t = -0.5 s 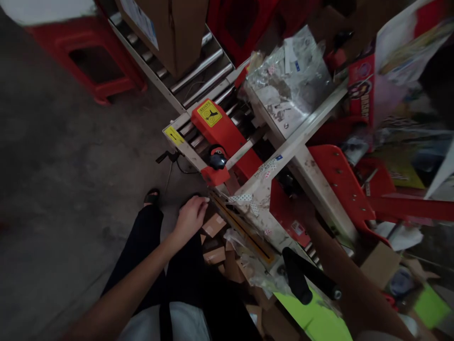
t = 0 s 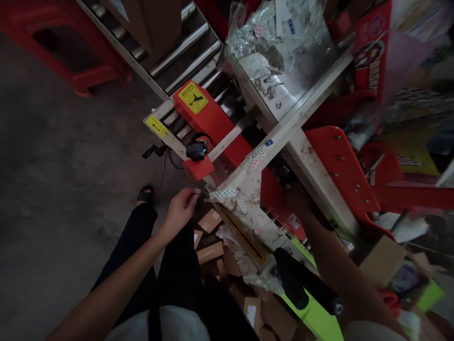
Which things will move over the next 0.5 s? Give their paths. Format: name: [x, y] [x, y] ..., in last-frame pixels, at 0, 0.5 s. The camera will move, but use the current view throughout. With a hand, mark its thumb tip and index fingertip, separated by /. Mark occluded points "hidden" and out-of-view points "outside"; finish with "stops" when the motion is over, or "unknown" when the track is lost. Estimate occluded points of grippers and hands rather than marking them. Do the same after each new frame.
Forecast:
small blue thread snips: [197, 193] [183, 176]
left hand: [197, 196]/[199, 194] [186, 181]/[187, 185]

